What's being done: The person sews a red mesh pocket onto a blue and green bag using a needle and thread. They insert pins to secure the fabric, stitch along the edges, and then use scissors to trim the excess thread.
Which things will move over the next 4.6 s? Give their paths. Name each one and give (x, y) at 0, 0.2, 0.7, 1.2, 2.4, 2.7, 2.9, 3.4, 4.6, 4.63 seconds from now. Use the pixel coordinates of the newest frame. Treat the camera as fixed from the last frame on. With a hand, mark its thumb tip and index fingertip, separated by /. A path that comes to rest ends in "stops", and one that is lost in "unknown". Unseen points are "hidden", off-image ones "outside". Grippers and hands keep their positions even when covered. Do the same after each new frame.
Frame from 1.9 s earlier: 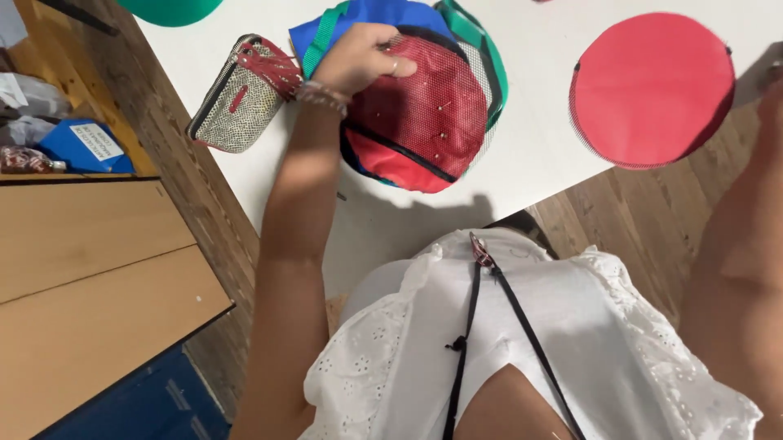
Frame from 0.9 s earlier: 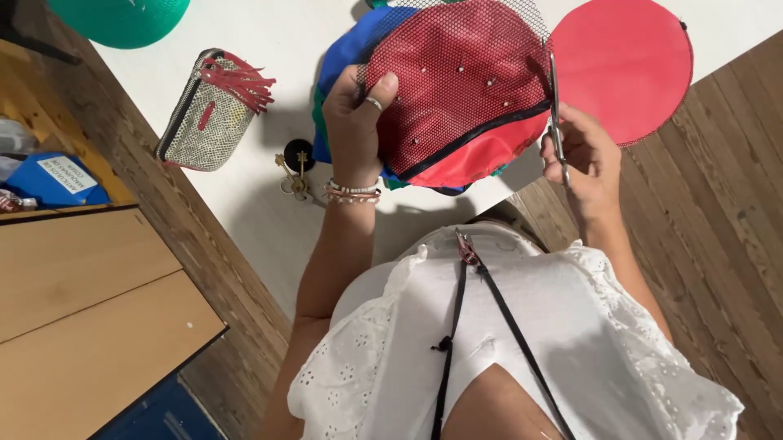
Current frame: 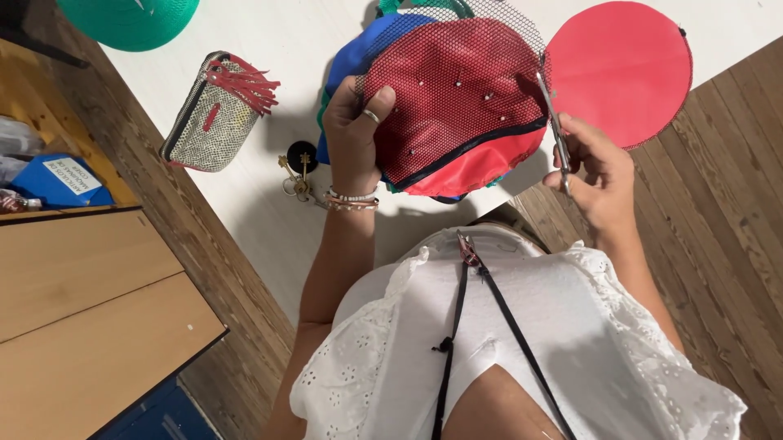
blue bag with red mesh pocket and green straps: (438, 103) (443, 103) (438, 117) (441, 118) (428, 126) (429, 128) (428, 128) (427, 135) (438, 136) (439, 136)
silver metal scissors: (554, 122) (556, 122) (549, 129) (555, 124) (549, 130) (548, 136) (542, 132) (537, 140) (542, 144) (543, 144)
left hand: (388, 91)/(371, 116) (391, 92)/(379, 107) (400, 99)/(386, 104) (410, 85)/(400, 87) (419, 87)/(414, 87) (434, 93)/(430, 89) (439, 93)/(412, 94) (446, 110)/(437, 105) (458, 120)/(468, 99) (458, 120)/(468, 99)
right hand: (544, 179)/(561, 120) (552, 172)/(564, 124) (542, 181)/(555, 127) (550, 178)/(558, 114) (562, 176)/(557, 126) (553, 179)/(545, 122) (558, 176)/(549, 127) (558, 180)/(543, 130) stops

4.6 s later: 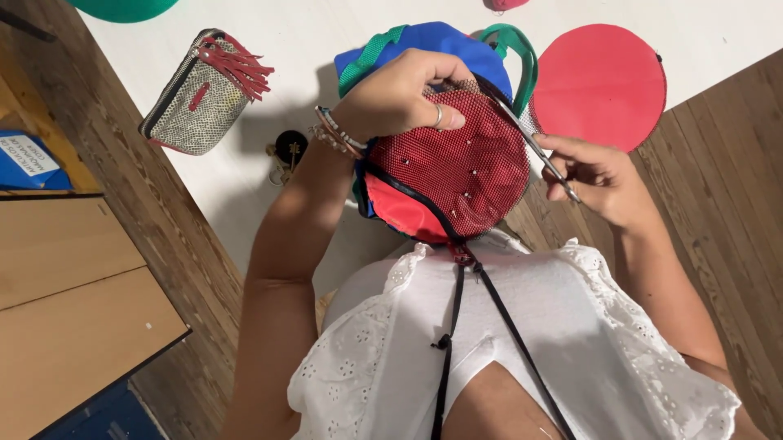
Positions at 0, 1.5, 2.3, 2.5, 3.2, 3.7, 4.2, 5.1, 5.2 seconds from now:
blue bag with red mesh pocket and green straps: (443, 134) (453, 132) (442, 133) (441, 133) (451, 138) stops
silver metal scissors: (538, 152) (540, 123) (527, 117) (528, 125) (534, 138) (526, 138) (530, 133) (520, 120) (518, 121)
left hand: (464, 120)/(474, 101) (431, 150)/(436, 102) (411, 114)/(430, 103) (410, 115)/(429, 105) (420, 122)/(440, 111) (426, 126)/(447, 114) (435, 125)/(447, 116) (440, 158)/(431, 120) (437, 161)/(423, 116)
right hand: (549, 192)/(539, 140) (579, 151)/(546, 116) (572, 142)/(534, 107) (564, 156)/(531, 115) (568, 167)/(540, 132) (554, 179)/(531, 127) (565, 179)/(532, 123) (563, 139)/(530, 111) (561, 137)/(527, 111)

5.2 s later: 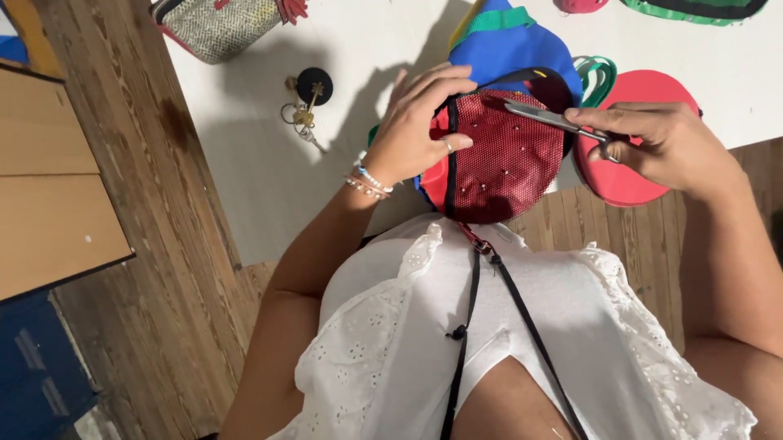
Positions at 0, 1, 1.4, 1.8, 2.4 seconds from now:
silver metal scissors: (564, 122) (548, 100) (550, 102) (546, 97) (555, 93)
left hand: (472, 140)/(476, 88) (469, 125)/(467, 101) (476, 127)/(478, 103) (476, 127)/(476, 100) (491, 112)/(492, 88)
right hand: (600, 150)/(578, 114) (587, 129)/(553, 91) (595, 135)/(558, 91) (615, 106)/(556, 88) (606, 118)/(568, 85)

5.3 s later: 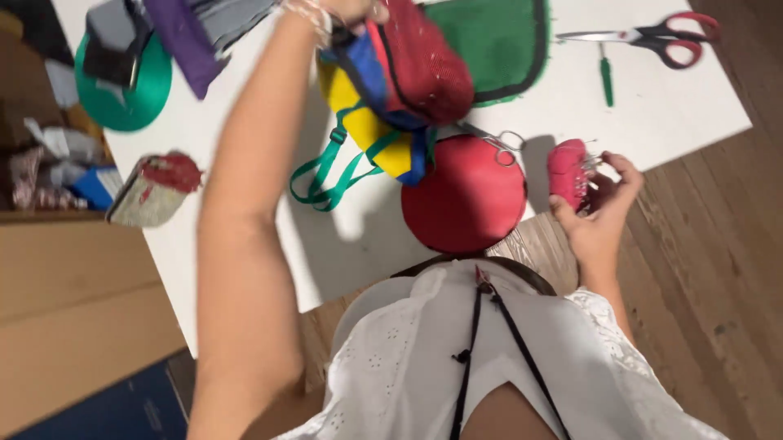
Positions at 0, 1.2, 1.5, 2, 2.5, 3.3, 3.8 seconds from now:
blue bag with red mesh pocket and green straps: hidden (305, 209) (327, 198) (291, 191) stops
round red fabric piece: (464, 194) (464, 194) (464, 194) (464, 194) (438, 196) (220, 196) (92, 184)
pink pincushion: (569, 174) (594, 144) stops
green mesh panel with black trim: (487, 44) (457, 59) (470, 40) (382, 67) (328, 211) (371, 208) (371, 208)
right hand: (555, 195)/(610, 161) (484, 76)/(510, 46) (504, 52)/(519, 18) (388, 37)/(392, 18) (392, 273)/(398, 196) (205, 256)/(184, 251) (213, 255)/(183, 219)

